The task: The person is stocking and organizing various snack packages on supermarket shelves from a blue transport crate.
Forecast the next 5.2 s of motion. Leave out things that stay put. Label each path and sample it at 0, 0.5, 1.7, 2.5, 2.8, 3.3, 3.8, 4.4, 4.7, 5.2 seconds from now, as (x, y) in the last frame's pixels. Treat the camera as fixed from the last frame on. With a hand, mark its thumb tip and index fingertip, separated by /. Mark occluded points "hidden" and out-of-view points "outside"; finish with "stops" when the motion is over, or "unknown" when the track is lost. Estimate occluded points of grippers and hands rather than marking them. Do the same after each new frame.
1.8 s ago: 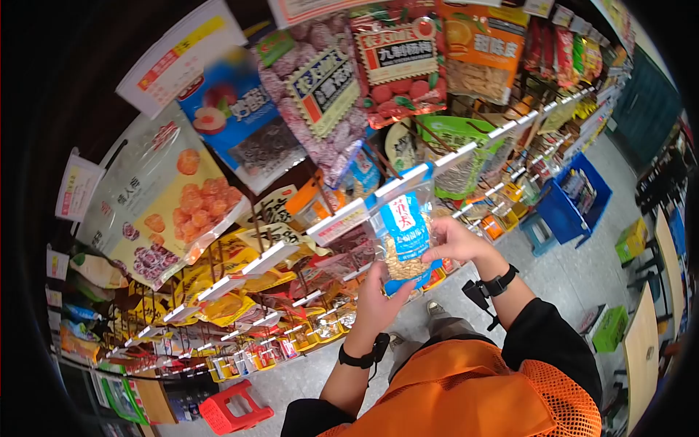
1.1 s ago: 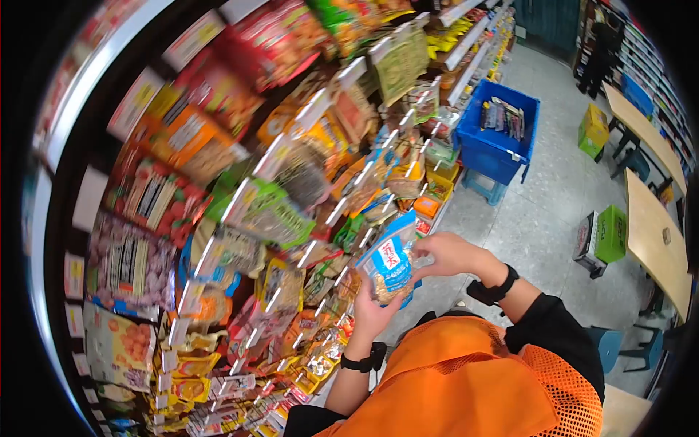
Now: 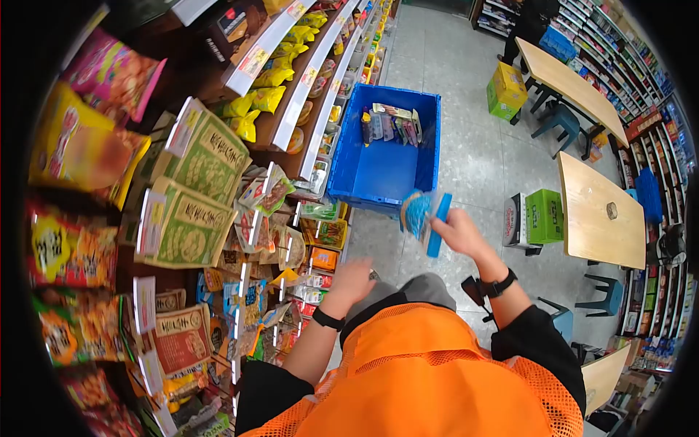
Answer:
blue and clear snack bag: (424, 219) (374, 164) (353, 189) hidden hidden hidden hidden hidden hidden hidden
green sunflower seed bag: (200, 436) (200, 436) (200, 436) (200, 436) (200, 436) (191, 435) outside outside outside (313, 420)
left hand: (373, 278)/(369, 260) (351, 278)/(333, 268) (376, 263)/(360, 265) (260, 429)/(259, 427) outside (219, 436)/outside outside outside outside (309, 410)/(290, 393)
right hand: (434, 219)/(443, 229) (375, 167)/(379, 167) (359, 191)/(358, 186) (284, 347)/(287, 337) (266, 410)/(267, 402) (214, 436)/(194, 419) outside/(206, 433) outside outside (288, 431)/(287, 431)

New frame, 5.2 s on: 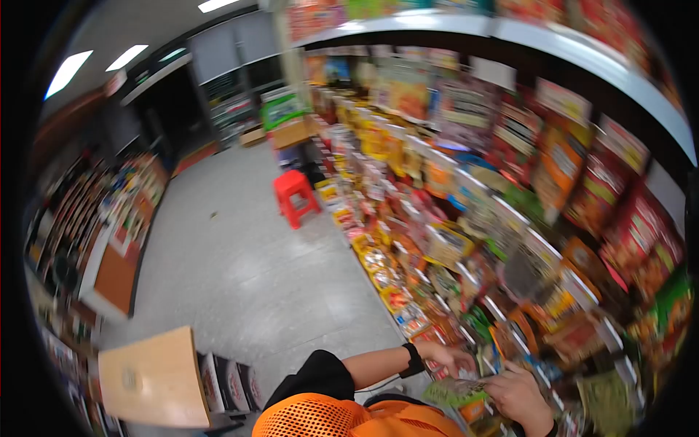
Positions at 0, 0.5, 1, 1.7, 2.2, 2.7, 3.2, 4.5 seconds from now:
green sunflower seed bag: (459, 391) outside outside outside stops
clear bag of dark seeds: (526, 273) (526, 273) (526, 273) (526, 273) (526, 273) (526, 273) (521, 274) (498, 391)
left hand: (453, 378)/(471, 369) outside outside outside outside (526, 400)/(530, 399) (488, 293)/(487, 276) (472, 384)/(487, 381)
right hand: (492, 392)/(493, 391) outside outside outside outside (538, 423)/(544, 418) (510, 308)/(534, 288) (510, 405)/(508, 395)

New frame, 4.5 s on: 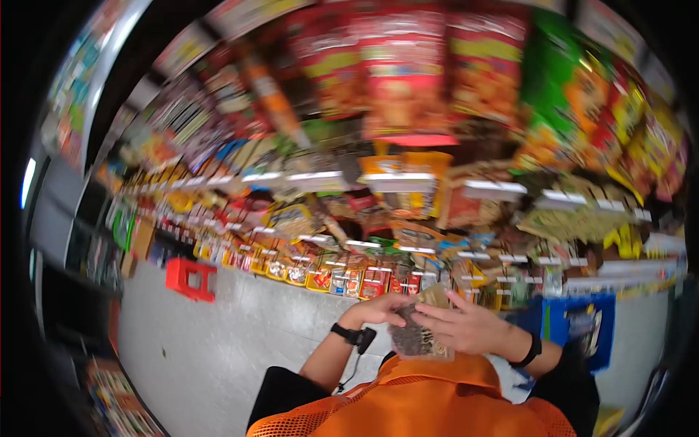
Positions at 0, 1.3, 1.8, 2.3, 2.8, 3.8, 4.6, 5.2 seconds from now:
clear bag of dark seeds: (422, 326) (553, 317) (558, 313) hidden hidden hidden hidden (547, 320)
orange sunflower seed bag: (405, 184) (405, 184) (405, 184) (405, 184) (405, 184) (403, 246) (579, 324) (564, 324)
left hand: (404, 324)/(419, 308) (506, 349)/(500, 338) (511, 343)/(505, 331) (492, 325)/(489, 314) (385, 270)/(380, 253) (386, 273)/(390, 262) (514, 318)/(510, 311) (522, 340)/(518, 330)
right hand: (443, 334)/(431, 327) (557, 321)/(553, 322) (564, 321)/(564, 318) (523, 309)/(521, 307) (426, 233)/(439, 202) (445, 277)/(438, 267) (585, 337)/(589, 341) (567, 326)/(565, 326)

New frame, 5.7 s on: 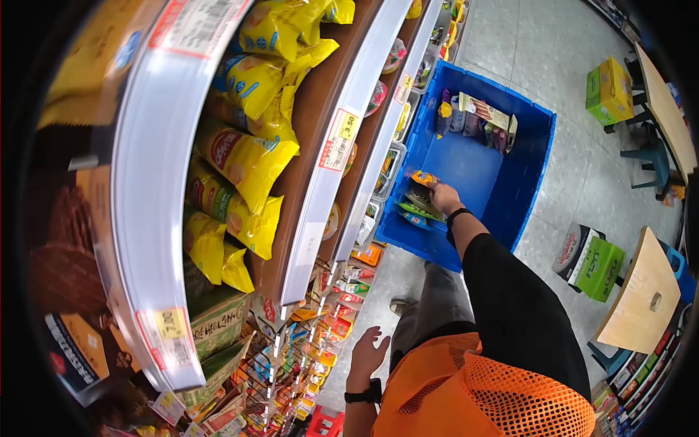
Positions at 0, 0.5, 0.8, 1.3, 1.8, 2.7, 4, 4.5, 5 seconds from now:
red and tan paper snack bag: (221, 408) (221, 408) (221, 408) (220, 404) (251, 408) (454, 211) (427, 178) stops
green and tan paper snack bag: (207, 376) (207, 376) (207, 376) (207, 376) (207, 376) (207, 376) (207, 376) (204, 378) (239, 401)
left hand: (387, 335)/(376, 325) (341, 373)/(330, 363) (279, 409)/(274, 407) (245, 417)/(231, 409) (257, 425)/(246, 413) (410, 290)/(399, 272) (328, 353)/(319, 350) (229, 381)/(203, 370) (258, 400)/(241, 387)
right hand: (432, 190)/(430, 183) (393, 254)/(392, 253) (299, 394)/(290, 395) (241, 417)/(226, 408) (276, 436)/(263, 428) (480, 217)/(481, 215) (404, 245)/(402, 242) (254, 379)/(216, 362) (265, 388)/(244, 378)

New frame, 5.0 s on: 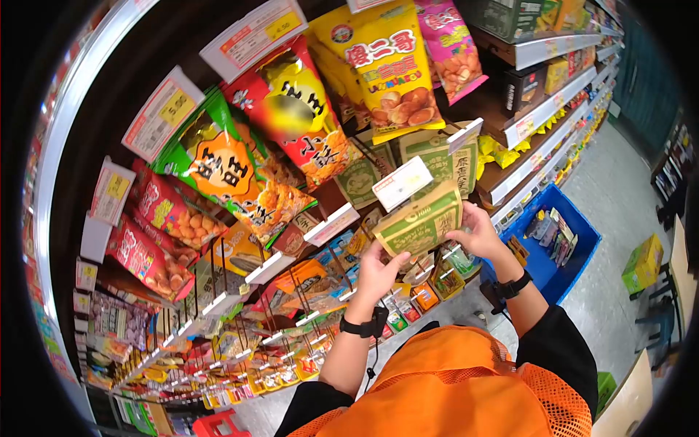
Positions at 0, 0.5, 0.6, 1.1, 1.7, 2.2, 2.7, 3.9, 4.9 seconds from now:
green and tan paper snack bag: (422, 222) (481, 295) (497, 295) (546, 243) (514, 250) stops
green and tan paper snack bag: (448, 158) (448, 158) (448, 158) (448, 158) (448, 158) (445, 160) (441, 161) (489, 277) (552, 229)
left hand: (406, 251)/(398, 234) (477, 264)/(490, 245) (488, 270)/(502, 256) (493, 270)/(485, 262) (498, 294)/(489, 288) (502, 268)/(500, 263) (430, 193)/(402, 179) (455, 267)/(462, 258) (486, 292)/(476, 285)
right hand: (446, 231)/(444, 209) (540, 252)/(527, 224) (549, 259)/(538, 249) (565, 239)/(569, 240) (532, 242)/(531, 243) (532, 230)/(534, 226) (493, 189)/(493, 152) (545, 254)/(543, 227) (552, 237)/(554, 237)

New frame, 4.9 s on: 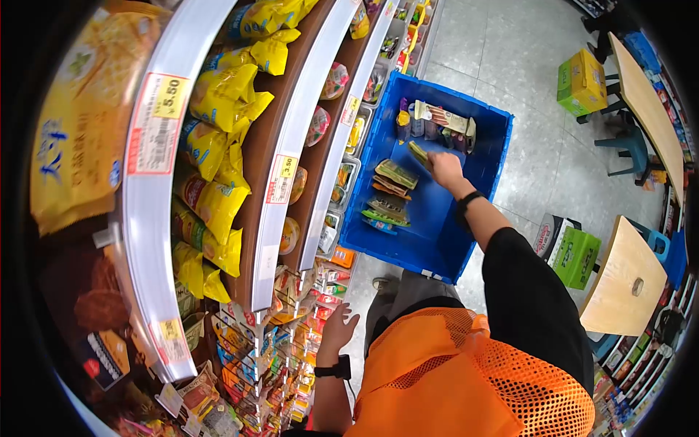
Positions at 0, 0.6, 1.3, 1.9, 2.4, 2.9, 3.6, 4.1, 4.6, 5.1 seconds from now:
green and tan paper snack bag: (422, 156) (399, 162) (398, 192) stops
yellow and clear snack bag: hidden hidden hidden (255, 419) (255, 419) (255, 419) (263, 424) (286, 424) (327, 428) (370, 386)
left hand: (358, 314)/(347, 303) (365, 326)/(355, 317) (345, 387)/(336, 375) (332, 420)/(326, 414) (307, 432)/(304, 428) (268, 429)/(264, 428) (266, 419)/(265, 417) (276, 418)/(273, 416) (323, 412)/(324, 406) (346, 375)/(343, 365)
right hand: (428, 161)/(432, 160) (403, 176)/(403, 170) (354, 299)/(354, 297) (327, 391)/(324, 387) (294, 417)/(286, 413) (277, 417)/(264, 413) (274, 425)/(257, 419) (287, 427)/(272, 425) (334, 428)/(332, 426) (394, 381)/(388, 376)

